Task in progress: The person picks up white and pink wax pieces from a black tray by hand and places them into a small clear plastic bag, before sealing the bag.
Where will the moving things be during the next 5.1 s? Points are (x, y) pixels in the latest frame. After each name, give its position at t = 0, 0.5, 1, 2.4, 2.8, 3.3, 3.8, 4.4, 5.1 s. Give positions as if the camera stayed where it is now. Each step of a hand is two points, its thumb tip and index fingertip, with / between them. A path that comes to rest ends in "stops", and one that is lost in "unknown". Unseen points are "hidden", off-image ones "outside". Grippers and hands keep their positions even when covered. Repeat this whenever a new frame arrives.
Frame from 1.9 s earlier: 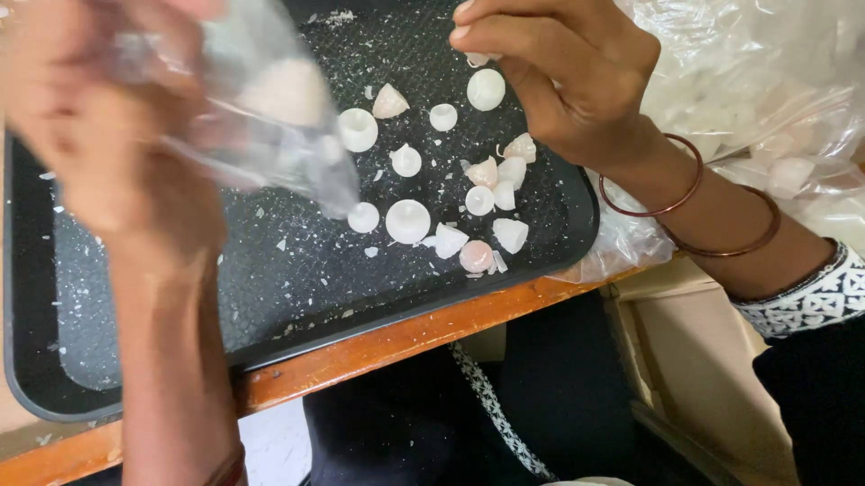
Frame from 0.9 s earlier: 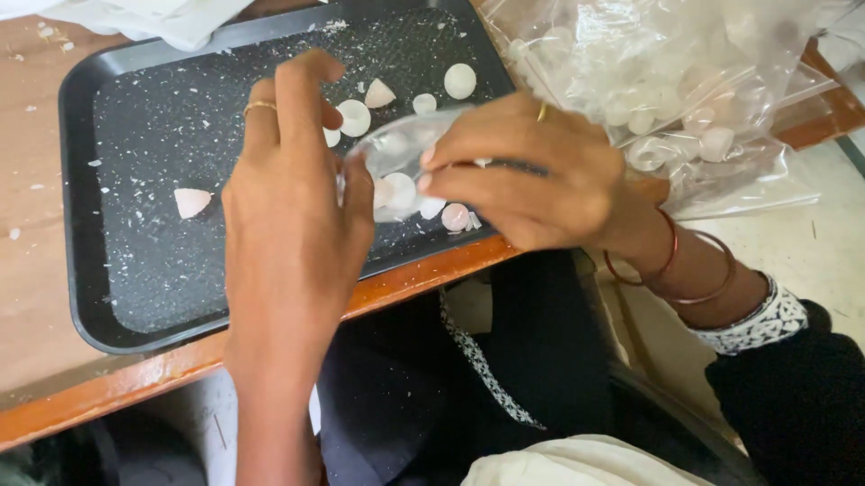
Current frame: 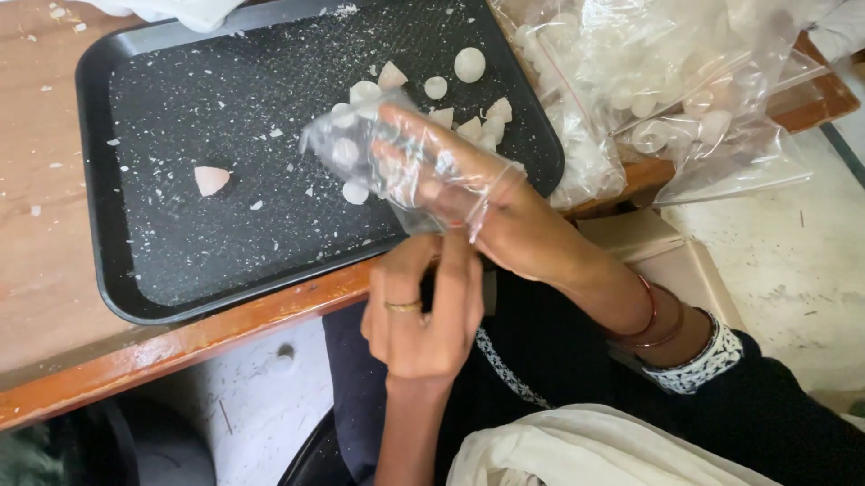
small clear zip bag: (406, 162) (423, 168) (438, 206) (468, 230) (441, 237) (361, 248) (291, 284) (337, 281) (345, 274)
white wax piece: (438, 182) (438, 182) (438, 182) (438, 182) (438, 182) (438, 182) (438, 182) (449, 183) (366, 259)
pink wax piece: hidden hidden hidden hidden hidden (353, 202) (297, 229) (330, 231) (349, 227)
left hand: (448, 227)/(448, 221) (486, 246)/(496, 249) (341, 233)/(246, 191) (343, 223)/(336, 233) (294, 264)/(356, 169) (236, 269)/(335, 171) (166, 301)/(274, 194) (206, 292)/(300, 200) (227, 278)/(335, 194)
right hand: (418, 197)/(404, 107) (380, 186)/(334, 126) (408, 266)/(345, 177) (455, 295)/(393, 220) (443, 299)/(379, 229) (489, 297)/(412, 282) (555, 154)/(529, 153) (455, 201)/(441, 175) (427, 285)/(436, 251)

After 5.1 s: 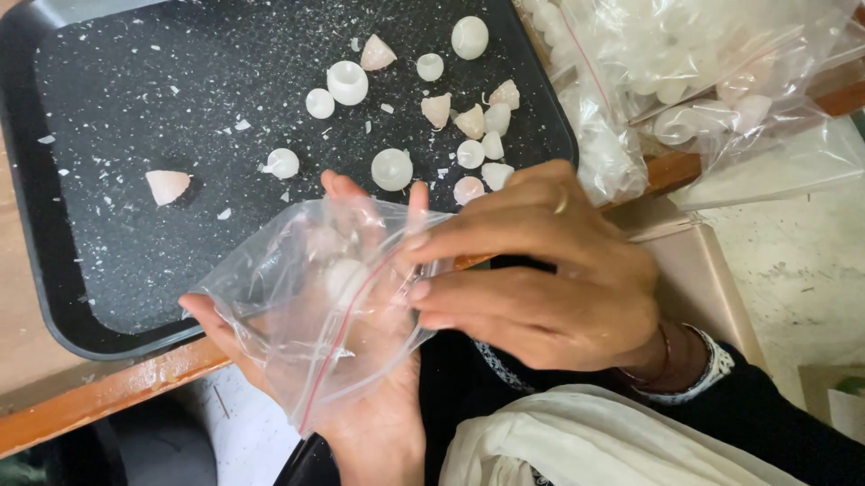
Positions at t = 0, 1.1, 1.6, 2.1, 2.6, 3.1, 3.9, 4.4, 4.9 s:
small clear zip bag: (322, 300) (343, 289) (359, 282) (409, 275) (402, 275) (404, 276) (390, 272) (392, 273) (421, 214)
white wax piece: (346, 281) (298, 232) (312, 221) (358, 213) (349, 210) (353, 213) (340, 215) (343, 214) hidden
pink wax piece: (469, 190) (475, 311) hidden hidden hidden hidden hidden hidden hidden
pink wax cone: (435, 109) (435, 109) (435, 109) (435, 109) (617, 170) (379, 236) hidden hidden hidden
pink wax cone: (470, 121) (470, 121) (470, 121) (470, 121) (470, 121) (470, 121) (490, 88) (384, 244) hidden
left hand: (174, 315)/(306, 204) (195, 296)/(301, 209) (207, 282)/(332, 196) (263, 260)/(399, 178) (253, 260)/(401, 172) (257, 258)/(401, 179) (243, 261)/(383, 179) (248, 261)/(395, 171) (265, 254)/(415, 164)
right hand: (419, 324)/(430, 287) (493, 340)/(533, 314) (556, 141)/(567, 132) (461, 139)/(479, 118) (596, 201)/(640, 120) (550, 167)/(580, 115) (497, 120)/(492, 74) (533, 302)/(565, 209) (542, 134)/(560, 110)

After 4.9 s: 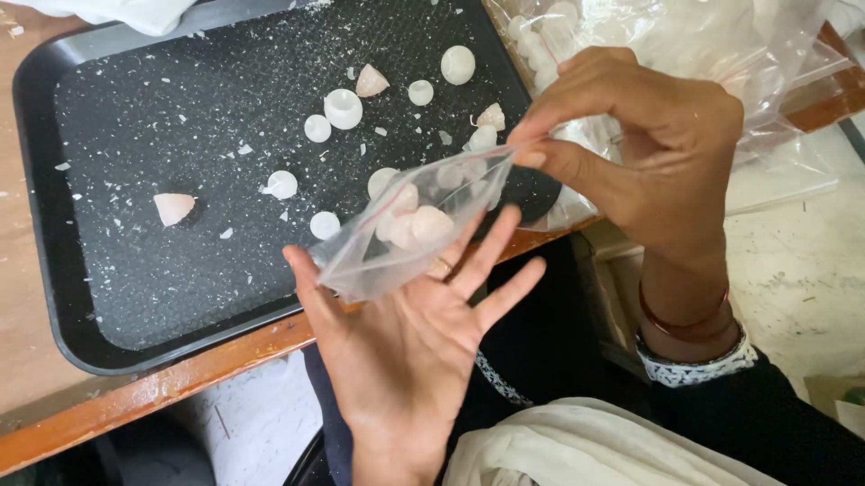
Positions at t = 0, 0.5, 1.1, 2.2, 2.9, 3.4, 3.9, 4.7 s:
small clear zip bag: (412, 223) (426, 184) (461, 230) (455, 216) (454, 209) (449, 206) (446, 206) (451, 216)
left hand: (270, 262)/(407, 179) (396, 247)/(318, 171) (455, 314)/(402, 261) (514, 245)/(513, 215) (512, 236)/(494, 214) (517, 234)/(502, 210) (517, 233)/(496, 213) (481, 239)/(464, 228)
right hand: (520, 148)/(534, 126) (510, 120)/(506, 105) (546, 199)/(556, 191) (526, 225)/(548, 222) (543, 216)/(555, 209) (531, 216)/(551, 213) (536, 214)/(552, 212) (534, 213)/(547, 205)

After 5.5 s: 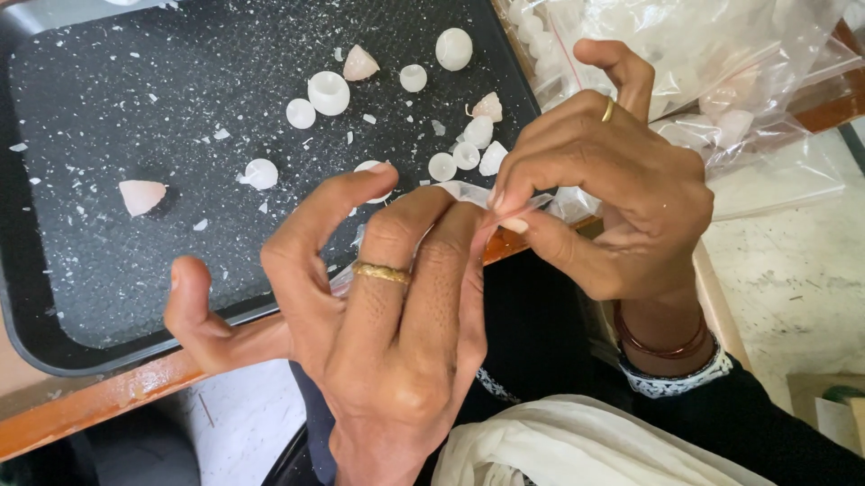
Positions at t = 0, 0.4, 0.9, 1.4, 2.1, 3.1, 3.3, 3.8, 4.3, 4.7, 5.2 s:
small clear zip bag: (466, 200) (463, 206) (457, 202) (456, 198) (444, 225) (423, 219) (424, 217) (428, 243) (387, 248) (383, 245) (382, 243)
white wax piece: hidden hidden hidden hidden hidden hidden hidden (368, 241) (357, 248) stops
left hand: (478, 220)/(467, 202) (473, 233)/(454, 214) (479, 233)/(460, 215) (477, 228)/(458, 209) (434, 259)/(405, 240) (452, 263)/(433, 247) (446, 262)/(431, 245) (389, 298)/(383, 286) (404, 302)/(389, 295) (404, 302)/(397, 289) (405, 306)/(397, 289)
right hand: (501, 205)/(513, 203) (514, 196)/(526, 191) (488, 214)/(505, 211) (490, 210)/(500, 210) (509, 213)/(530, 202) (466, 234)/(476, 242) (473, 226)/(477, 225) (492, 268)/(511, 217) (412, 281)/(427, 264) (414, 272)/(428, 263) (408, 270)/(428, 257)

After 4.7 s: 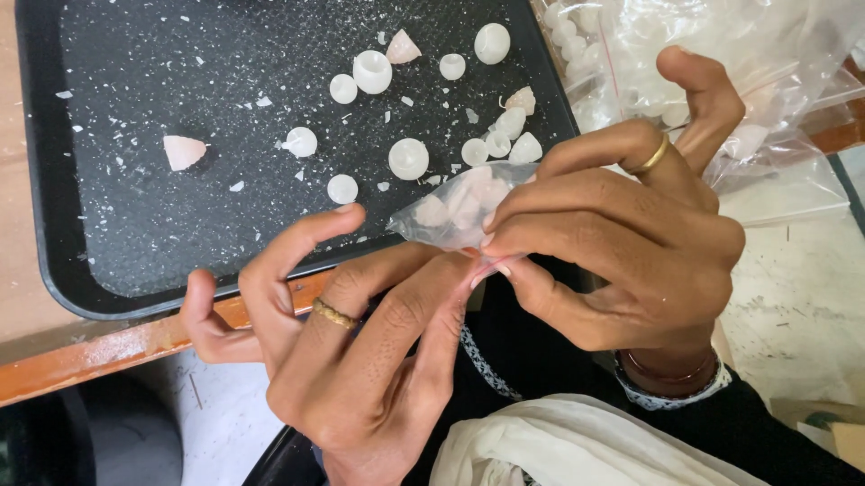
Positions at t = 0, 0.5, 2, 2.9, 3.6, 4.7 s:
small clear zip bag: (457, 212) (457, 210) (477, 204) (482, 201) (494, 202) (489, 199)
left hand: (476, 267)/(469, 254) (479, 270)/(470, 254) (502, 252)/(501, 239) (509, 246)/(502, 234) (516, 239)/(501, 228) (519, 245)/(513, 238)
right hand: (480, 242)/(497, 234) (476, 240)/(498, 228) (499, 236)/(523, 220) (508, 228)/(533, 215) (532, 220)/(556, 208) (527, 214)/(543, 209)

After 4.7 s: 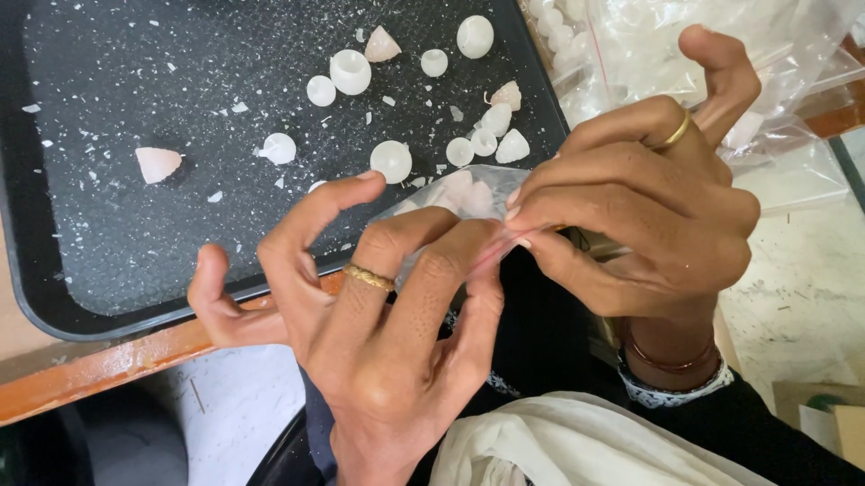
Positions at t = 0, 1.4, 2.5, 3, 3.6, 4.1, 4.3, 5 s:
left hand: (493, 248)/(486, 240) (500, 250)/(485, 236) (473, 249)/(464, 252) (484, 245)/(476, 243) (495, 244)/(482, 243) (490, 236)/(486, 233) (492, 238)/(490, 234) (492, 246)/(484, 242)
right hand: (504, 212)/(520, 208) (520, 213)/(542, 220) (504, 237)/(543, 210) (507, 228)/(521, 220) (505, 230)/(519, 223) (502, 226)/(517, 216) (501, 222)/(514, 216) (502, 225)/(519, 205)

